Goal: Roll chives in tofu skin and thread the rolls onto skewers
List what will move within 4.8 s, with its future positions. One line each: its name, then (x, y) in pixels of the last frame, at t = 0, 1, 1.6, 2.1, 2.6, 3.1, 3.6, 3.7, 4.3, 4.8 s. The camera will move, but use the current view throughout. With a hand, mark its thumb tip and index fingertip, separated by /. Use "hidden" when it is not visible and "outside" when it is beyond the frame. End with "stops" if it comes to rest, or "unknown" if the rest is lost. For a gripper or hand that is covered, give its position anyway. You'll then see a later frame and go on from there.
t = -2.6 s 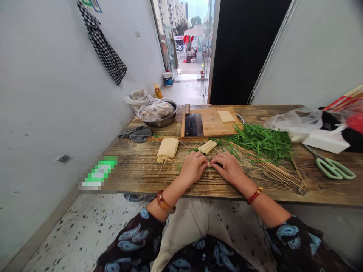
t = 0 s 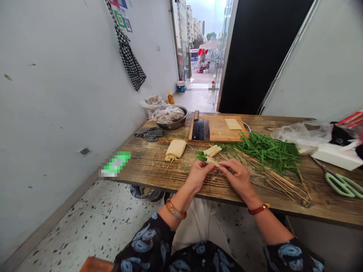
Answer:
tofu skin roll with chives: (212, 161) (211, 168) (213, 169) (207, 161) (207, 161) (206, 158) (208, 158) (208, 159) (208, 161) (206, 163)
left hand: (216, 165)/(215, 162) (213, 172)/(213, 167) (214, 172)/(215, 170) (206, 163)/(206, 163) (206, 163)/(208, 162) (206, 161)/(207, 159) (206, 161)/(207, 159) (206, 161)/(207, 159) (206, 163)/(207, 163) (205, 164)/(207, 164)
right hand: (221, 168)/(218, 166) (218, 171)/(215, 170) (216, 171)/(215, 170) (226, 161)/(222, 158) (224, 162)/(220, 158) (228, 159)/(223, 155) (310, 173)/(302, 171) (309, 176)/(302, 175) (267, 175)/(269, 180) (282, 180)/(276, 176)

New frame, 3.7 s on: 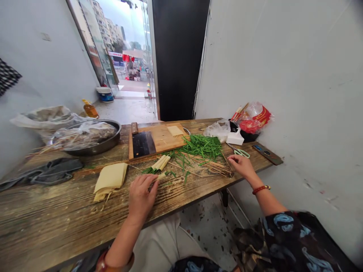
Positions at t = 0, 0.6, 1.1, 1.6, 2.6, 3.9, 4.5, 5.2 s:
tofu skin roll with chives: (159, 177) (159, 180) (158, 182) (157, 180) (149, 178) (153, 179) (154, 178) (152, 182)
bamboo skewer: hidden hidden (217, 171) (208, 180) (185, 203) (174, 191) stops
left hand: (158, 181)/(158, 178) (158, 183)/(159, 182) (157, 185)/(159, 183) (155, 186)/(157, 184) (151, 180)/(151, 180) stops
right hand: (230, 159)/(227, 160) (210, 169)/(212, 172) (219, 169)/(215, 167) (215, 155)/(214, 144) (188, 206)/(183, 201) (166, 190)/(159, 186) stops

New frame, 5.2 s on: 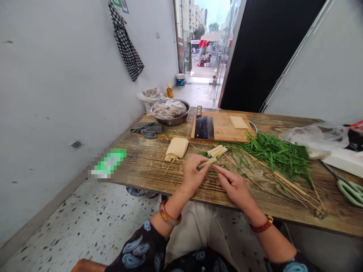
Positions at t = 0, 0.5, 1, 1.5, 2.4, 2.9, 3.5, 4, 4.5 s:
tofu skin roll with chives: (208, 162) (208, 164) (209, 165) (209, 167) (210, 163) (210, 162) (215, 154) (230, 134) (225, 132)
bamboo skewer: (228, 181) (235, 186) (238, 185) (238, 186) (232, 213) (229, 203) (232, 192) (240, 162) (237, 152)
left hand: (209, 164)/(209, 162) (208, 168)/(209, 166) (209, 172)/(212, 169) (210, 172)/(213, 172) (209, 166)/(211, 164) (211, 165)/(211, 164) (207, 159)/(208, 152) (196, 164)/(197, 162) (197, 166)/(199, 164)
right hand: (220, 175)/(213, 166) (222, 179)/(216, 171) (224, 179)/(218, 174) (224, 179)/(218, 174) (215, 174)/(212, 177) (216, 173)/(215, 178) (223, 168)/(220, 171) (235, 142)/(232, 146) (238, 139)/(236, 142)

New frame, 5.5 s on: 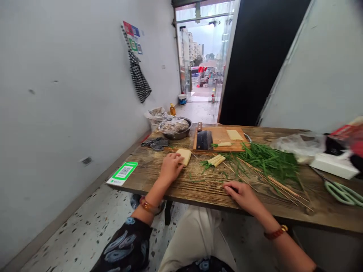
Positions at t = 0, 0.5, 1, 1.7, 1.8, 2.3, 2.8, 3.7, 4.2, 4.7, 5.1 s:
square tofu skin sheet: (183, 156) (183, 153) (183, 152) (185, 152) (184, 152) (183, 152) (188, 152) (206, 176) (206, 178) (207, 179) (209, 183)
small bunch of chives: hidden hidden hidden hidden hidden hidden hidden hidden hidden (273, 140) (240, 141)
left hand: (182, 165)/(183, 160) (183, 158)/(182, 159) (182, 157)/(182, 158) (184, 154)/(182, 157) (183, 155)/(181, 157) (183, 148)/(180, 151) (186, 143)/(184, 146) (212, 188)/(212, 183) (212, 193)/(211, 188) (209, 191)/(211, 187) (211, 159)/(213, 157)
right hand: (225, 187)/(221, 189) (242, 181)/(238, 184) (282, 163)/(277, 163) (290, 168)/(284, 168) (280, 163)/(275, 163) (249, 151)/(253, 153) (262, 141)/(262, 146) (260, 149)/(265, 151) unknown

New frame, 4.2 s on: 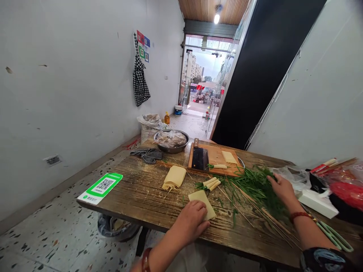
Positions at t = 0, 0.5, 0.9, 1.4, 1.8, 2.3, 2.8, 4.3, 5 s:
square tofu skin sheet: (202, 205) (203, 207) (208, 213) stops
small bunch of chives: hidden (272, 172) (245, 170) (209, 175) (209, 180) (212, 181) (212, 191) (211, 199) (212, 205)
left hand: (209, 226)/(207, 219) (206, 223)/(208, 218) (215, 186)/(216, 183) (214, 171)/(215, 174) (208, 169)/(209, 172) (217, 180)/(215, 185) (218, 195)/(213, 202) (221, 194)/(215, 197) (220, 211)/(213, 207)

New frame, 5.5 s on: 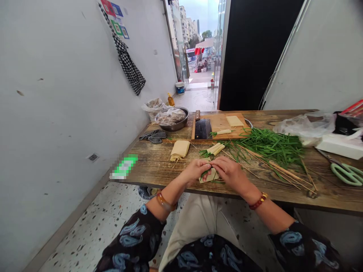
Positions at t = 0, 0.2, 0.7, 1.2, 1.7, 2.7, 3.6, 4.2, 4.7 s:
square tofu skin sheet: (209, 175) (209, 175) (209, 175) (209, 175) (206, 166) (207, 168) (205, 168) stops
small bunch of chives: (209, 168) (209, 169) (206, 172) (208, 171) (209, 177) (210, 175) stops
left hand: (215, 166)/(213, 171) (213, 167)/(212, 171) (207, 174)/(211, 173) (207, 172)/(209, 174) (208, 178)/(210, 180) (208, 176)/(208, 179) (207, 174)/(207, 177) (207, 174)/(207, 178) (206, 174)/(207, 173)
right hand: (214, 167)/(208, 166) (212, 170)/(206, 166) (212, 171)/(208, 172) (213, 170)/(210, 170) (212, 175)/(211, 177) (213, 178)/(212, 179) (211, 173)/(211, 177) (214, 175)/(212, 173) (212, 171)/(214, 175)

